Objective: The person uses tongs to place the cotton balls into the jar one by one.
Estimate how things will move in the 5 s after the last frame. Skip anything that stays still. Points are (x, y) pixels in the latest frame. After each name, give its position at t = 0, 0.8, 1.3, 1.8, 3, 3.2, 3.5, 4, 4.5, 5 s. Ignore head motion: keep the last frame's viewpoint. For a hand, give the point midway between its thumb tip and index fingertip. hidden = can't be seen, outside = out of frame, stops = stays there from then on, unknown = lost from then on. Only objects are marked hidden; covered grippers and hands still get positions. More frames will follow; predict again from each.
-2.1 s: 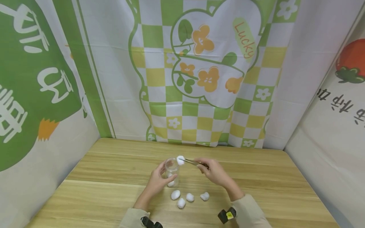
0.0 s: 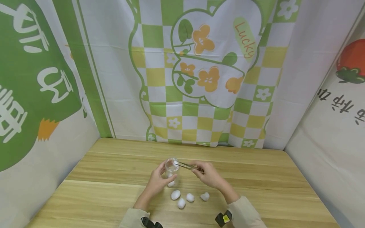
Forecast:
metal tongs: (189, 167) (194, 171) (195, 173) (196, 182) (188, 192) stops
white cotton ball: (175, 164) (176, 180) stops
right hand: (185, 167) (191, 171) (191, 173) (192, 180) (186, 190) stops

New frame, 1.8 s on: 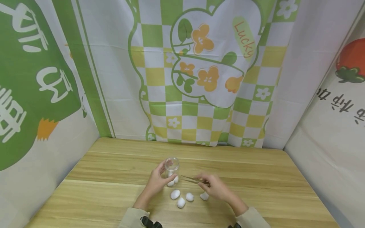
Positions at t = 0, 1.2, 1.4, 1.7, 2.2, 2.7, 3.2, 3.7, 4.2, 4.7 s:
metal tongs: (196, 181) (188, 191) (188, 191) (187, 191) (187, 192) (188, 194) (188, 193) (189, 190) (191, 186) (192, 183)
white cotton ball: (175, 194) (175, 194) (175, 194) (175, 194) (175, 194) (176, 196) (176, 196) (176, 193) (178, 188) (179, 184)
right hand: (191, 180) (186, 189) (186, 190) (185, 190) (185, 191) (186, 192) (186, 191) (186, 189) (189, 185) (191, 182)

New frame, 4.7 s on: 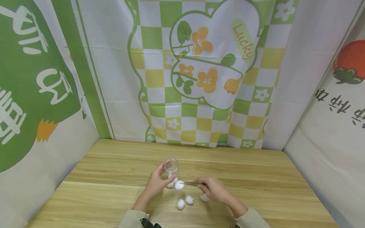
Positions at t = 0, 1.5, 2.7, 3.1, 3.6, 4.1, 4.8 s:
metal tongs: (192, 184) (192, 173) (190, 166) (189, 164) (188, 164) stops
white cotton ball: (179, 185) (179, 173) (177, 165) (176, 164) (174, 163) (173, 164) (173, 166)
right hand: (190, 183) (191, 172) (188, 166) (187, 165) (185, 164) (184, 165) (185, 167)

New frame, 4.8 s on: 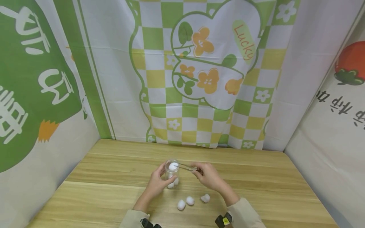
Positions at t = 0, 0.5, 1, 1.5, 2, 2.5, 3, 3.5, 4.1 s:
metal tongs: (188, 167) (191, 167) (192, 169) (193, 170) (194, 172) (196, 174) (200, 177) (204, 180) (208, 183)
white cotton ball: (173, 167) (172, 176) stops
right hand: (186, 168) (188, 168) (188, 170) (189, 170) (190, 172) (192, 174) (195, 177) (199, 179) (203, 182)

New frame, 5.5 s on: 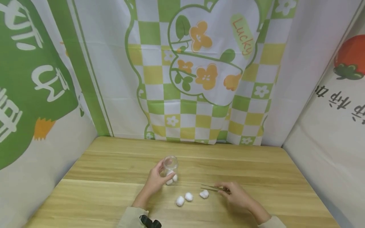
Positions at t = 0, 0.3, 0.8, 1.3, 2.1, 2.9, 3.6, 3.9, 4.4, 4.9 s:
metal tongs: (215, 188) (218, 190) (220, 193) (219, 194) (218, 194) (218, 190) (216, 186) (215, 184) (215, 180) (214, 176)
clear jar: (171, 170) (171, 170) (171, 170) (171, 170) (171, 170) (171, 170) (180, 174) stops
white cotton ball: (175, 178) (175, 178) (175, 178) (175, 178) (175, 178) (175, 178) (184, 182) stops
white cotton ball: (171, 173) (171, 173) (171, 173) (171, 173) (171, 173) (171, 173) (180, 176) stops
white cotton ball: (204, 194) (204, 194) (204, 194) (205, 194) (205, 194) (204, 190) (203, 186) (202, 184) (201, 179) (200, 174)
left hand: (167, 164) (167, 163) (167, 163) (167, 163) (167, 163) (168, 163) (177, 167) stops
right hand: (210, 187) (213, 188) (214, 191) (214, 193) (214, 193) (214, 189) (213, 185) (213, 183) (212, 179) (211, 176)

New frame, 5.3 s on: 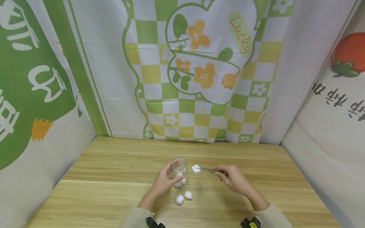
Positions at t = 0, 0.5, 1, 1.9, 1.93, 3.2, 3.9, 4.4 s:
metal tongs: (210, 170) (205, 166) (201, 164) (195, 164) (195, 164) (201, 167) (204, 172) (204, 178)
white cotton ball: (196, 168) (192, 164) (187, 162) (181, 162) (181, 162) (183, 173) stops
right hand: (207, 171) (203, 166) (198, 164) (192, 164) (192, 165) (196, 167) (201, 171) (200, 177)

